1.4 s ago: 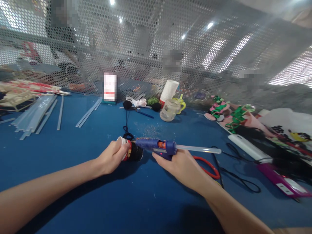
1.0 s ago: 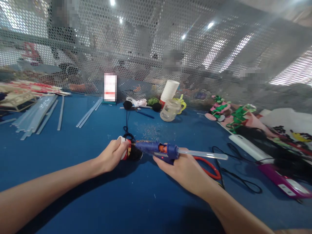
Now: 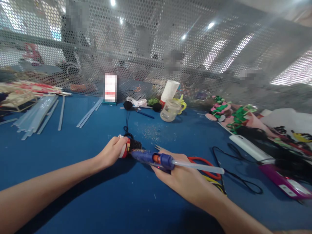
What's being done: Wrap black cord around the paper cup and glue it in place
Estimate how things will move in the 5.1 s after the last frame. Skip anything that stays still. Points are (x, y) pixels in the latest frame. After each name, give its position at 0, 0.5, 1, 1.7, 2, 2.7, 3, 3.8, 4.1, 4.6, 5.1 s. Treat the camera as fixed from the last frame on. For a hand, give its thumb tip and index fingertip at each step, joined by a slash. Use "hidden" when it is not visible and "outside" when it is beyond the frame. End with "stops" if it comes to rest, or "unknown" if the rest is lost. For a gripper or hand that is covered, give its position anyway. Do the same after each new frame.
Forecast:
paper cup wrapped in black cord: (129, 147) (129, 147) (130, 150) (133, 151) (131, 148) (132, 151) (136, 156) (138, 161) (138, 160) (142, 167) (144, 170)
blue hot glue gun: (156, 159) (155, 159) (160, 152) (156, 142) (163, 132) (163, 130) (172, 131) stops
black cord: (128, 133) (128, 133) (128, 133) (128, 133) (128, 133) (128, 133) (128, 135) (137, 134) (141, 135) stops
left hand: (128, 138)/(127, 149) (128, 138)/(127, 149) (129, 139)/(123, 151) (130, 143)/(121, 154) (129, 140)/(120, 152) (130, 143)/(121, 155) (136, 154)/(129, 166) (137, 147)/(128, 162) (136, 144)/(129, 159) (141, 151)/(131, 165) (142, 157)/(128, 172)
right hand: (155, 164)/(155, 166) (155, 165)/(154, 167) (157, 158)/(157, 160) (152, 150)/(154, 157) (157, 140)/(162, 142) (163, 127)/(166, 135) (133, 136)/(135, 148) (149, 133)/(149, 139) (152, 134)/(155, 141) (149, 133)/(152, 140) (143, 137)/(146, 143)

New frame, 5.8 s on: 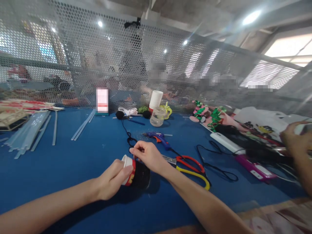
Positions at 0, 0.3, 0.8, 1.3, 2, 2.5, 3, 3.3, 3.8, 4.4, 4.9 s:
paper cup wrapped in black cord: (136, 174) (137, 173) (138, 168) (133, 160) (135, 160) (134, 161) (134, 162) (133, 164) (135, 163) (136, 162) (136, 165)
left hand: (130, 164)/(123, 179) (131, 163)/(121, 180) (136, 160)/(124, 176) (130, 150)/(123, 164) (132, 148)/(132, 163) (130, 148)/(130, 165) (129, 148)/(126, 164) (129, 147)/(128, 162) (132, 152)/(129, 170) (132, 158)/(132, 171) (133, 152)/(129, 168)
right hand: (130, 149)/(134, 155) (129, 150)/(134, 155) (131, 147)/(136, 153) (135, 146)/(134, 149) (135, 171)/(133, 152) (134, 173)/(132, 155) (133, 174)/(132, 155) (133, 175)/(132, 155) (134, 170)/(133, 153) (135, 172)/(132, 149) (133, 182)/(130, 153)

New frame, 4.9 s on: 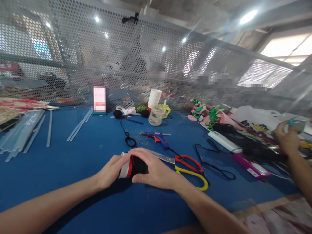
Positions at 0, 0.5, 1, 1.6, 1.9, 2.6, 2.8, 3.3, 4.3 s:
paper cup wrapped in black cord: (134, 166) (133, 168) (131, 163) (129, 161) (129, 159) stops
blue hot glue gun: (157, 136) (157, 136) (154, 135) (158, 126) (156, 140) (155, 154) (155, 156) (154, 161) (154, 163)
left hand: (131, 153)/(127, 169) (135, 161)/(125, 173) (131, 156)/(125, 169) (129, 152)/(124, 165) (128, 150)/(122, 163) (128, 148)/(123, 163) (127, 148)/(125, 162) (127, 148)/(122, 161) (127, 148)/(123, 160)
right hand: (131, 184)/(128, 154) (134, 178)/(125, 155) (155, 136)/(154, 134) (159, 136)/(158, 132) (153, 149)/(150, 151) (153, 161)/(159, 169) (153, 162)/(154, 168) (153, 167)/(153, 169) (154, 168)/(155, 172)

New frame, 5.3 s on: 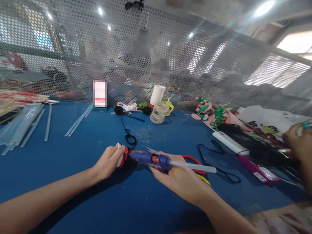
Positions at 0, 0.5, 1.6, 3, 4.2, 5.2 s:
blue hot glue gun: (154, 159) (156, 158) (157, 156) (156, 165) (156, 153) (157, 154)
left hand: (125, 146)/(122, 161) (126, 147)/(121, 162) (126, 152)/(118, 166) (126, 148)/(120, 163) (127, 159)/(123, 173) (128, 160)/(124, 175)
right hand: (154, 164)/(153, 168) (154, 163)/(155, 167) (155, 161)/(159, 169) (156, 170)/(158, 174) (155, 160)/(161, 169) (156, 160)/(158, 166)

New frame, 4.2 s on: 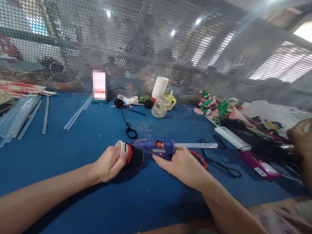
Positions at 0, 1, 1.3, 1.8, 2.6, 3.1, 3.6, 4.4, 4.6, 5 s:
paper cup wrapped in black cord: (132, 155) (131, 155) (131, 155) (129, 152) (129, 151) (131, 154) (135, 160) (135, 167) (136, 168) (137, 168)
blue hot glue gun: (158, 147) (160, 148) (162, 151) (161, 157) (166, 122) (159, 127) (163, 129) stops
left hand: (127, 153)/(123, 167) (128, 154)/(124, 168) (127, 150)/(120, 166) (126, 145)/(119, 160) (125, 146)/(116, 159) (126, 153)/(118, 166) (129, 163)/(125, 175) (133, 149)/(123, 166) (133, 153)/(121, 171) (130, 158)/(117, 174)
right hand: (156, 154)/(163, 163) (157, 154)/(159, 160) (159, 157)/(163, 165) (159, 164)/(156, 165) (163, 130)/(164, 132) (156, 127)/(157, 133) (127, 139)/(125, 143) (144, 128)/(142, 133) (140, 130)/(139, 135) (135, 135)/(136, 141)

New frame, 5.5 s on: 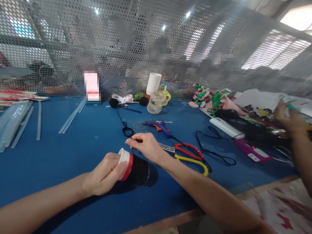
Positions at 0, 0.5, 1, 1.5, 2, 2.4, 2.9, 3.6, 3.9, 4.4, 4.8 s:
paper cup wrapped in black cord: (135, 168) (135, 168) (123, 148) (125, 146) (122, 149) (125, 154) (125, 150) (123, 148) (122, 147) stops
blue hot glue gun: (158, 125) (158, 125) (158, 125) (158, 125) (158, 125) (158, 125) (158, 125) (155, 123) (152, 140) (149, 151) (147, 156)
left hand: (126, 162)/(117, 180) (126, 164)/(116, 181) (115, 134)/(116, 146) (124, 146)/(123, 153) (117, 133)/(122, 144) (125, 142)/(119, 160) (123, 142)/(114, 156) (120, 141)/(111, 153) (118, 137)/(113, 150) stops
right hand: (127, 140)/(129, 147) (122, 147)/(127, 153) (123, 156)/(123, 134) (126, 159)/(124, 134) (124, 165)/(120, 138) (125, 158)/(119, 136) (158, 114)/(155, 119) (151, 134)/(153, 137) (145, 150)/(147, 154) (145, 156)/(146, 158) (147, 160)/(146, 162)

